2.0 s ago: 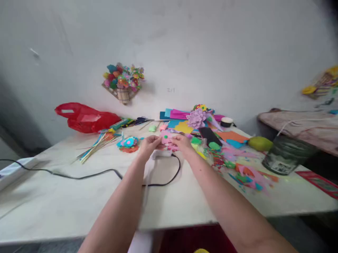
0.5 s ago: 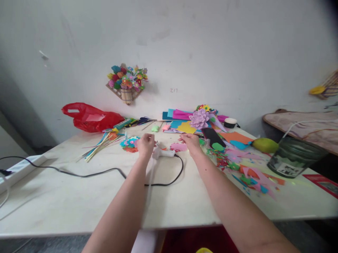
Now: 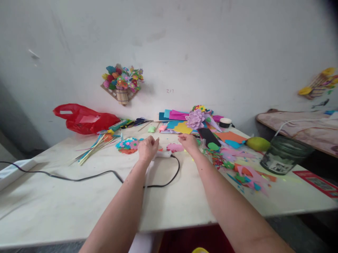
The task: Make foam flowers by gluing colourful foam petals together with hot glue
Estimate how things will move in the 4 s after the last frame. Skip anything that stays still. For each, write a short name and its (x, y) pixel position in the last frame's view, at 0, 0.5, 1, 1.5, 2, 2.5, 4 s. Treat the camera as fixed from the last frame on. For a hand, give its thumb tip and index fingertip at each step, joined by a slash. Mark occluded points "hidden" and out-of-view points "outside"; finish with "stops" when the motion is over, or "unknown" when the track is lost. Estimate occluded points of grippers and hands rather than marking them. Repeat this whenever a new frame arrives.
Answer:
small clear bag of green clay: (196, 142) (196, 142) (196, 142) (196, 142) (196, 142) (196, 142) (160, 137)
left hand: (158, 139)/(155, 145) (157, 140)/(155, 146) (165, 143)/(163, 145) (168, 146)/(167, 145) (168, 147)/(168, 144) (168, 147)/(167, 145) (165, 138)/(163, 131)
right hand: (179, 140)/(178, 137) (192, 139)/(188, 138) (203, 136)/(200, 136) (205, 137)/(203, 135) (201, 140)/(197, 136) (200, 143)/(197, 137) (175, 135)/(172, 128)

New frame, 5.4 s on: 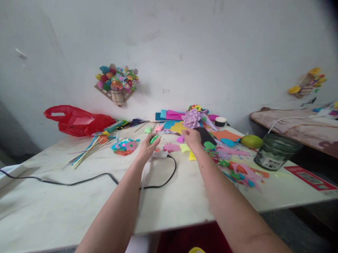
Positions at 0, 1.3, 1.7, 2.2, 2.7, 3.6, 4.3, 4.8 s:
small clear bag of green clay: (154, 139) (160, 143) (160, 143) stops
left hand: (160, 138)/(159, 135) (167, 146)/(162, 138) (167, 147)/(162, 139) (167, 148)/(163, 140) (166, 146)/(162, 139) (167, 148)/(164, 141) (168, 149)/(164, 145) (168, 150)/(165, 142)
right hand: (183, 131)/(182, 134) (169, 139)/(169, 139) (168, 141)/(167, 138) (170, 143)/(168, 136) (169, 143)/(169, 139) (167, 145)/(163, 144) (167, 147)/(164, 146) (169, 146)/(166, 145)

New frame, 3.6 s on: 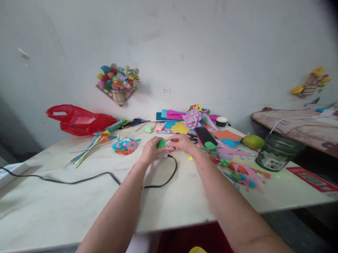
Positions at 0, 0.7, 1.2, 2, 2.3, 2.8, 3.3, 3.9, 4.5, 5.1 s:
right hand: (168, 145)/(164, 143) (168, 146)/(165, 146) (170, 146)/(167, 145) (167, 144)/(167, 145) (168, 145)/(166, 146) (169, 144)/(168, 144) (169, 143)/(165, 142) (169, 144)/(166, 144) (173, 138)/(170, 134) (172, 135)/(172, 136)

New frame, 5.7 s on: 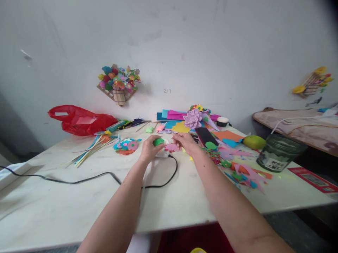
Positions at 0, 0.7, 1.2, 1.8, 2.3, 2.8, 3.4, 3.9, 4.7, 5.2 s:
right hand: (172, 134)/(173, 139) (174, 131)/(172, 137) (171, 139)/(171, 138) (169, 143)/(167, 142) (168, 144)/(167, 146) (169, 143)/(169, 146) (170, 143)/(169, 147) (174, 137)/(171, 135) (175, 139)/(173, 134) (174, 133)/(173, 135)

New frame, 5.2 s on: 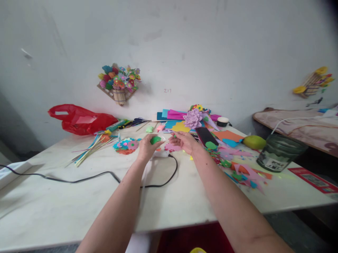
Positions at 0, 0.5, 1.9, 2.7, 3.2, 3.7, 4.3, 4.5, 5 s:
small clear bag of green clay: (156, 140) (157, 140) (160, 143) (170, 140) (175, 138) stops
left hand: (163, 141)/(158, 136) (164, 142)/(158, 136) (167, 147)/(164, 138) (168, 146)/(163, 132) (166, 144)/(164, 139) (163, 141)/(162, 139) stops
right hand: (174, 133)/(173, 135) (173, 135)/(173, 134) (170, 140)/(171, 143) (189, 137)/(190, 139) (179, 135)/(178, 135) (176, 136)/(178, 137) (177, 135)/(178, 139) (177, 133)/(180, 139) (176, 138)/(178, 140)

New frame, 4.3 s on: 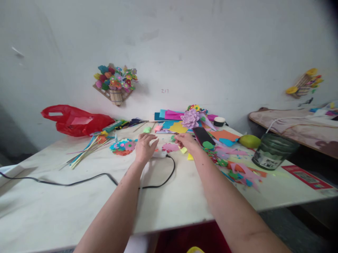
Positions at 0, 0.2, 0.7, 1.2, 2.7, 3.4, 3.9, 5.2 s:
right hand: (175, 136)/(176, 139) (174, 134)/(178, 140) (174, 138)/(176, 140) (173, 139)/(176, 141) (175, 136)/(175, 143) (172, 140)/(174, 143) (174, 140)/(174, 143) (173, 148)/(171, 147)

